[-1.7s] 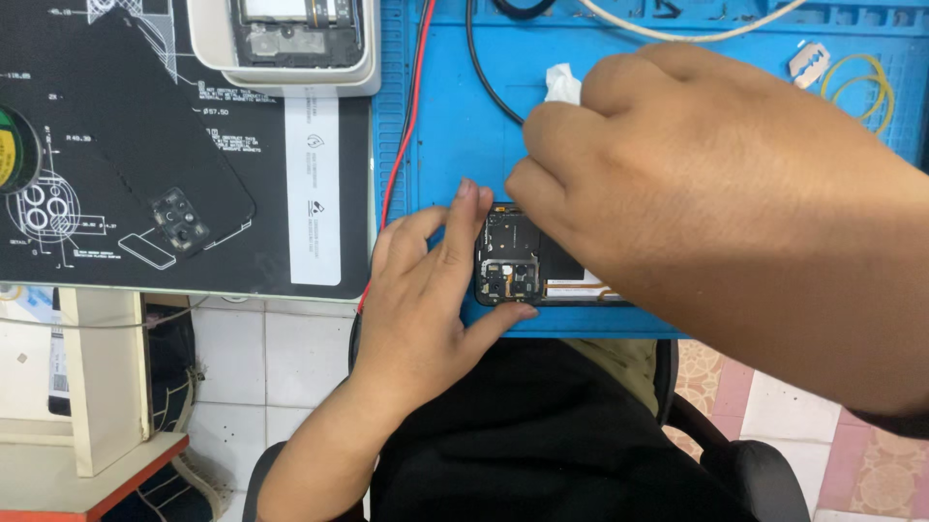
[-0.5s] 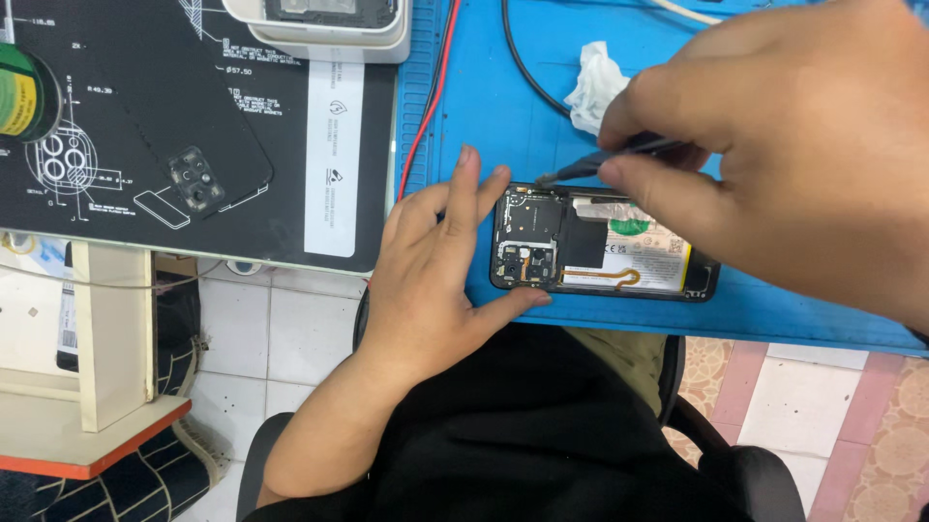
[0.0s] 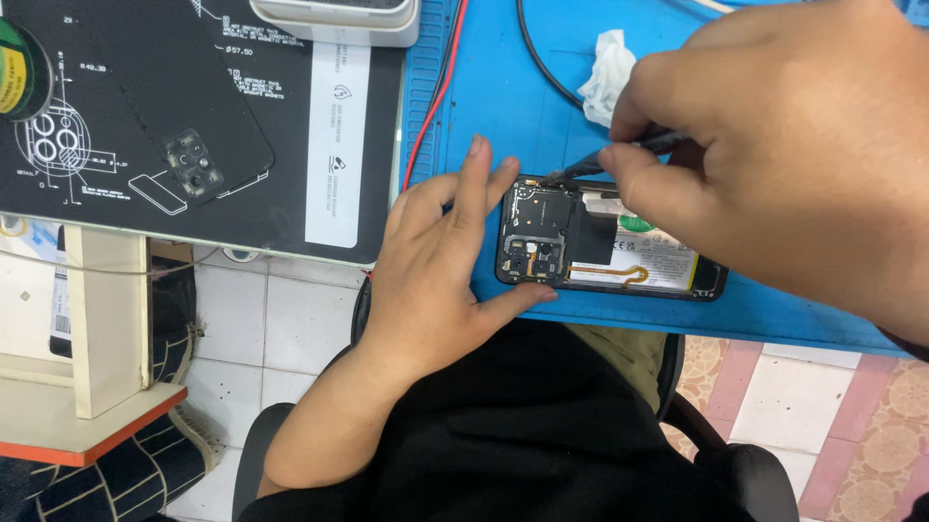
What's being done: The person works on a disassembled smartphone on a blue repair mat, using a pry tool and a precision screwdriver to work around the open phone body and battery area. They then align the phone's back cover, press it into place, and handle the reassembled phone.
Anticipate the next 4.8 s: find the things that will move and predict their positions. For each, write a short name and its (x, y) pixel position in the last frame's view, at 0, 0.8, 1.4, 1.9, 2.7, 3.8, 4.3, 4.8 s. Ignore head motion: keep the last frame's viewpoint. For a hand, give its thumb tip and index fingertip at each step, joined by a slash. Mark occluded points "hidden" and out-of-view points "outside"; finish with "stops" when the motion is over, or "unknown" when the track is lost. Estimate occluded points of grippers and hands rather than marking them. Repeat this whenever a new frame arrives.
precision screwdriver: (617, 155) hidden hidden (568, 161) hidden hidden hidden (644, 194)
opened smartphone body: (610, 239) (574, 254) (571, 249) (608, 238) (579, 247) (580, 245) (586, 244) (619, 236)
left hand: (549, 296)/(477, 141) (543, 299)/(464, 137) (549, 299)/(468, 138) (549, 300)/(468, 134) (550, 301)/(465, 136) (548, 299)/(440, 134) stops
right hand: (631, 161)/(646, 131) (704, 207)/(684, 187) (650, 198)/(609, 119) (597, 180)/(591, 152) (584, 178)/(596, 141) (588, 160)/(589, 89) (629, 191)/(603, 141) (663, 191)/(661, 166)

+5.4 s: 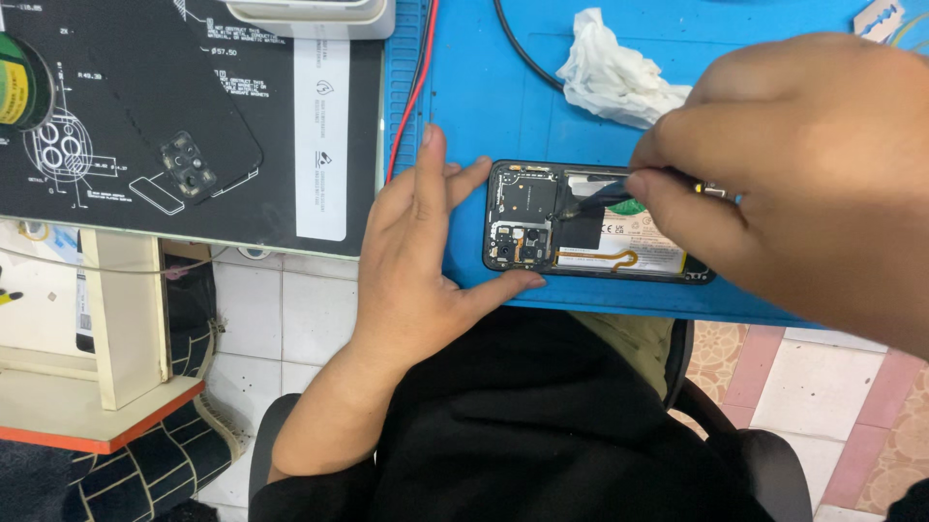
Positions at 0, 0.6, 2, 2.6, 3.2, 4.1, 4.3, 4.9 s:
precision screwdriver: (617, 191) hidden (669, 194) (665, 200) (570, 218) hidden hidden hidden
opened smartphone body: (602, 220) (506, 216) (606, 222) (615, 223) (535, 217) hidden hidden (737, 182)
left hand: (538, 285)/(424, 129) (539, 281)/(425, 130) (536, 257)/(527, 203) (563, 244)/(539, 185) (552, 277)/(428, 130) (551, 264)/(422, 134) (530, 237)/(421, 135) (536, 243)/(489, 179)
right hand: (648, 186)/(659, 163) (639, 248)/(639, 228) (682, 210)/(690, 168) (668, 196)/(676, 185) (562, 238)/(581, 204) (586, 231)/(586, 216) (566, 269)/(535, 196) (535, 261)/(496, 207)

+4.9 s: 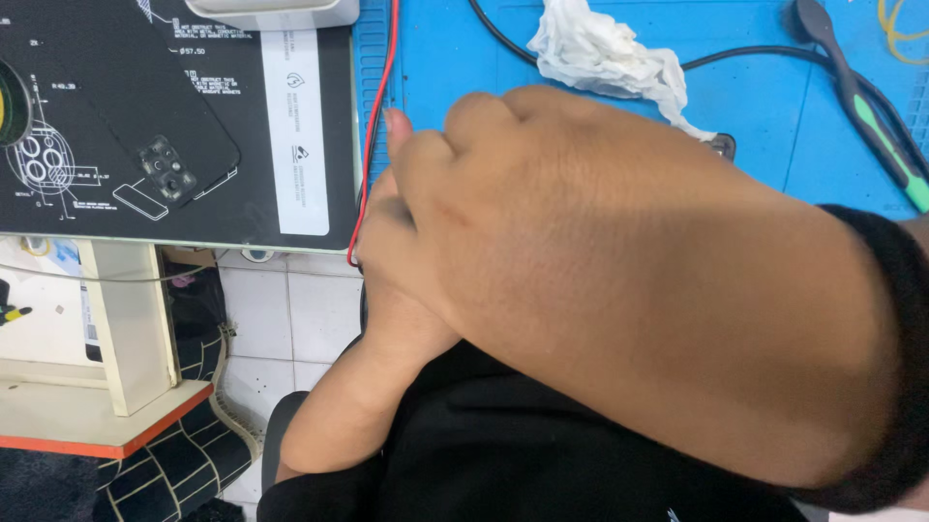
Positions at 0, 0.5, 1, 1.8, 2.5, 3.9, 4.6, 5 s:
precision screwdriver: hidden hidden (558, 141) (509, 172) hidden (617, 133) (605, 167) (587, 183)
opened smartphone body: (721, 146) (520, 226) (548, 204) (520, 199) hidden (598, 193) (586, 193) (557, 193)
left hand: (520, 224)/(470, 162) (543, 255)/(386, 115) (545, 258)/(393, 114) (548, 258)/(393, 119) (521, 210)/(451, 131) (506, 223)/(473, 154) (541, 244)/(463, 128) (545, 255)/(402, 112)
right hand: (516, 242)/(472, 189) (560, 243)/(497, 187) (548, 159)/(573, 125) (528, 159)/(572, 134) (537, 238)/(518, 201) (621, 147)/(623, 103) (608, 164)/(627, 133) (592, 190)/(615, 161)

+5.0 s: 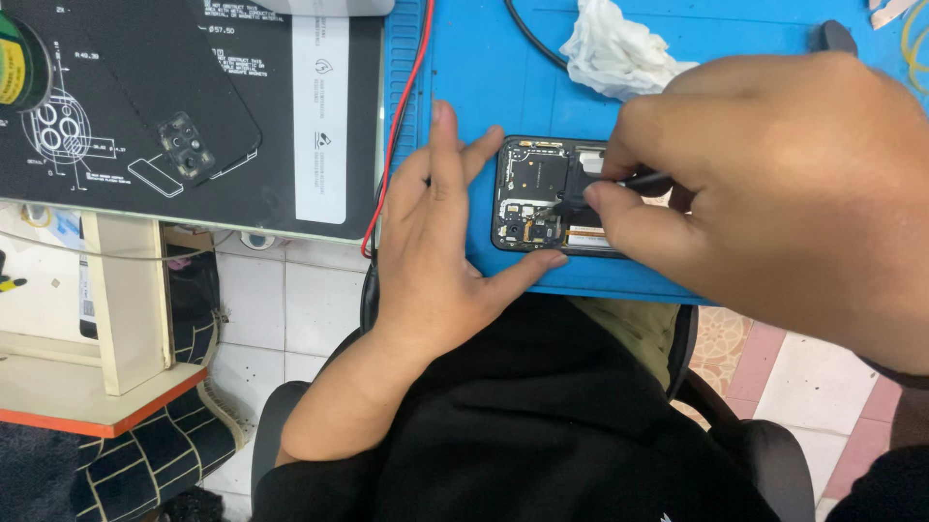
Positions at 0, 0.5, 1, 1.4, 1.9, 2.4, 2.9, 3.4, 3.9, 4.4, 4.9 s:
precision screwdriver: (610, 188) hidden hidden hidden (642, 163) (634, 177) (575, 226) (528, 234) hidden hidden hidden
opened smartphone body: (578, 197) (517, 151) (519, 158) (520, 163) (616, 201) (618, 200) (572, 194) (521, 189) (519, 167) (744, 161) (627, 158)
left hand: (558, 259)/(433, 105) (542, 232)/(437, 106) (539, 251)/(483, 131) (552, 252)/(469, 111) (513, 218)/(502, 192) (510, 223)/(509, 196) (542, 258)/(454, 112) (537, 252)/(435, 113) (535, 251)/(434, 114) (530, 229)/(444, 115) (540, 234)/(493, 144)
right hand: (614, 196)/(640, 169) (600, 268)/(603, 226) (593, 257)/(519, 182) (631, 269)/(576, 223) (655, 161)/(670, 137) (631, 184)/(654, 144) (599, 243)/(608, 213) (573, 260)/(588, 233) (558, 264)/(577, 248) (533, 264)/(505, 195) (580, 272)/(478, 196)

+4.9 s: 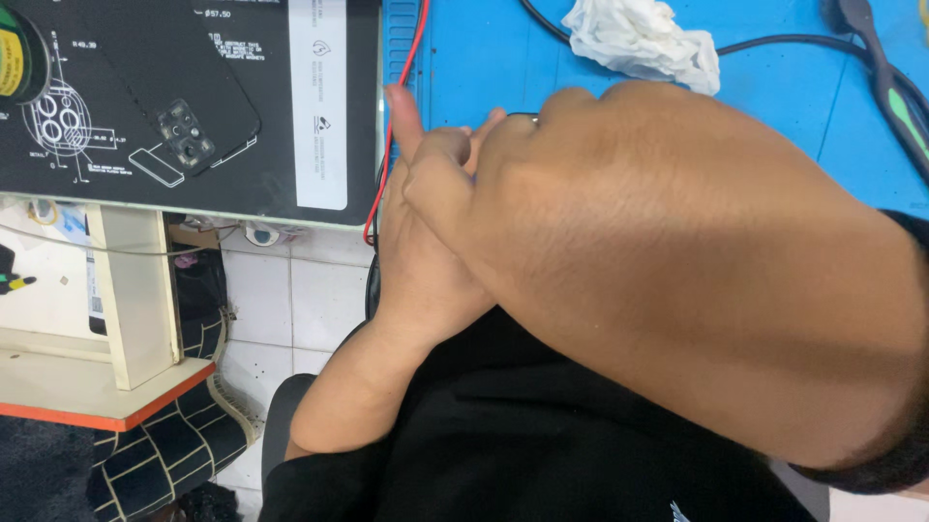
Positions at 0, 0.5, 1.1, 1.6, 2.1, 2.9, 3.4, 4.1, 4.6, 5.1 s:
precision screwdriver: hidden hidden (584, 209) (560, 214) hidden hidden hidden (633, 204) (604, 213) hidden
opened smartphone body: (634, 131) (528, 132) (581, 172) (561, 172) (584, 148) (529, 129) (535, 131) (617, 175) (608, 174) (566, 151)
left hand: (545, 215)/(496, 121) (553, 221)/(404, 82) (555, 233)/(411, 90) (555, 235)/(415, 91) (550, 230)/(412, 80) (537, 215)/(422, 93) (555, 231)/(427, 87) (549, 238)/(432, 95) (554, 238)/(435, 88) (534, 233)/(429, 95)
right hand: (587, 249)/(481, 172) (588, 271)/(548, 221) (615, 214)/(652, 209) (595, 224)/(639, 213) (611, 263)/(626, 248) (580, 249)/(548, 203) (597, 273)/(564, 239) (648, 221)/(656, 189) (638, 226)/(672, 210) (643, 245)/(654, 236)

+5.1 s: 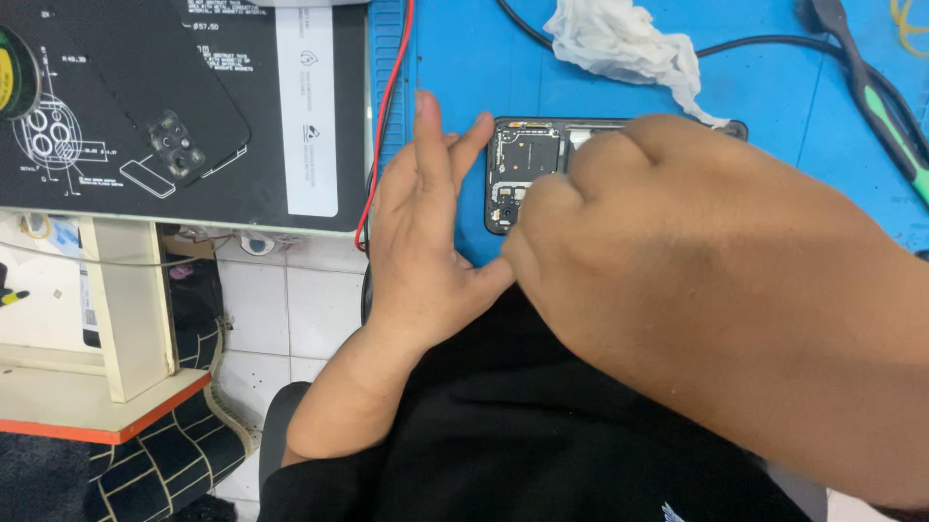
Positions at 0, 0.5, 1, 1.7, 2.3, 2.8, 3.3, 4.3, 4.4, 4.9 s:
precision screwdriver: hidden hidden hidden (700, 180) (850, 156) (830, 164) (827, 176) (880, 150) (878, 152) (866, 158)
opened smartphone body: (552, 154) (548, 154) (583, 176) (608, 176) (616, 174) (608, 176) (605, 176) (689, 168) (698, 184) (701, 191)
left hand: (524, 235)/(414, 101) (529, 234)/(422, 89) (543, 241)/(457, 108) (559, 219)/(550, 192) (572, 221)/(531, 89) (550, 254)/(484, 75) (547, 248)/(478, 75) (685, 208)/(773, 44) (680, 249)/(785, 79) (667, 246)/(796, 67)
right hand: (629, 245)/(640, 236) (622, 251)/(547, 174) (668, 243)/(631, 220) (722, 176)/(722, 155) (857, 183)/(878, 139) (876, 152)/(871, 150) (889, 150)/(877, 176) (897, 146)/outside (894, 151)/outside (880, 159)/outside

